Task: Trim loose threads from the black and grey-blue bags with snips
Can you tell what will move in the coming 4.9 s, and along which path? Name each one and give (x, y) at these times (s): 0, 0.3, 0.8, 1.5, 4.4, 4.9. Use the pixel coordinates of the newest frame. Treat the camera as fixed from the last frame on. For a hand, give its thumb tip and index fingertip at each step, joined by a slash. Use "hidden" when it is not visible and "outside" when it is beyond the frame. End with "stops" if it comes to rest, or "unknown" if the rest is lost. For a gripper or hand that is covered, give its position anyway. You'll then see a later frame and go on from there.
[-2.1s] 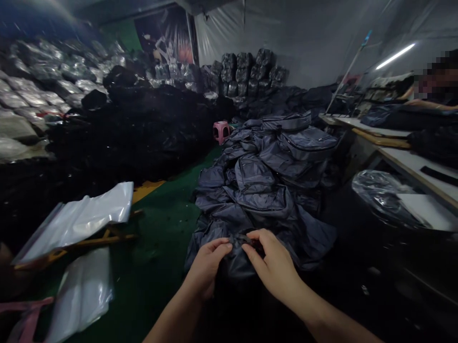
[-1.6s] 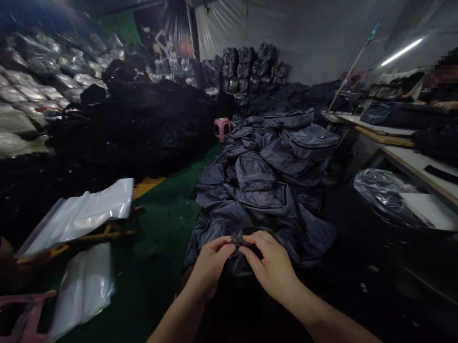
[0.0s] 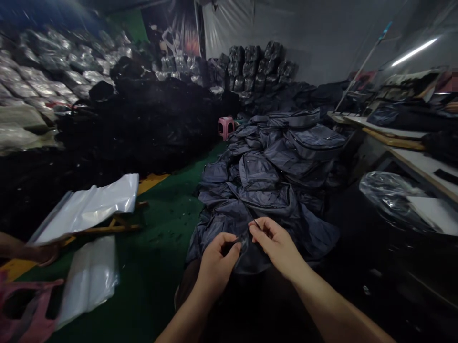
grey-blue zippered bag: (248, 262) (248, 260) (247, 260) (247, 259) (233, 201) (220, 238)
small thread snips: hidden (258, 240) (257, 243) (254, 230) hidden hidden
left hand: (241, 243)/(239, 242) (241, 241)/(237, 243) (240, 241)/(238, 242) (238, 245)/(236, 243) (215, 168)/(225, 167) unknown
right hand: (253, 228)/(252, 231) (256, 244)/(256, 240) (254, 247)/(251, 242) (256, 235)/(255, 235) unknown

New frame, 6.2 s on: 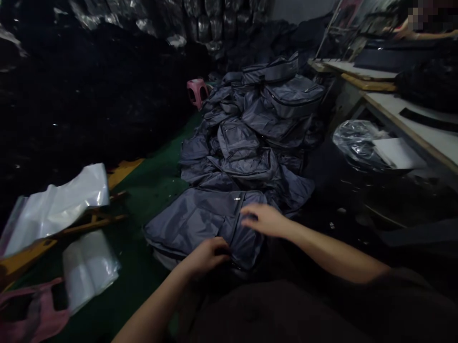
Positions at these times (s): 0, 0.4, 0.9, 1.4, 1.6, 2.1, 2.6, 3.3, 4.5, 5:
grey-blue zippered bag: (206, 229) (214, 233) (209, 224) (215, 234) (217, 234) (222, 232) (209, 234) (221, 238) (179, 255) (159, 268)
left hand: (229, 261)/(233, 257) (229, 236)/(229, 237) (229, 250)/(233, 242) (221, 238)/(221, 230) (201, 236)/(204, 225) (198, 230)/(206, 221) (231, 249)/(236, 237) (280, 287)/(271, 279) (250, 262)/(226, 274) (201, 269)/(186, 293)
right hand: (247, 225)/(244, 216) (247, 242)/(252, 244) (243, 240)/(242, 232) (232, 240)/(241, 241) (234, 240)/(244, 239) (244, 238)/(253, 239) (270, 239)/(272, 230) (281, 209)/(280, 206) (219, 188)/(217, 188) (195, 176)/(202, 175)

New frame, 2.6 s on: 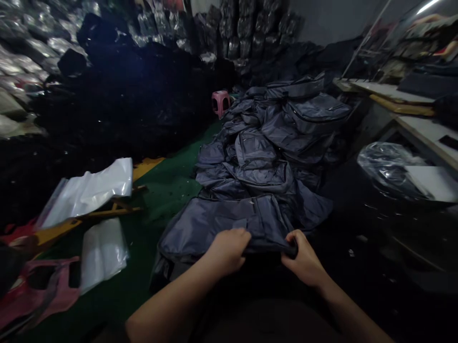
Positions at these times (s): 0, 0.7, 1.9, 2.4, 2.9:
grey-blue zippered bag: (225, 236) (234, 243) (202, 251) (190, 258) (218, 244)
left hand: (246, 255)/(252, 244) (294, 305)/(285, 295) (275, 269)/(251, 275) (235, 264)/(216, 284) (231, 209)/(233, 219)
right hand: (286, 252)/(289, 244) (298, 224)/(297, 220) (242, 194)/(241, 193) (224, 180)/(229, 179) (247, 285)/(241, 265)

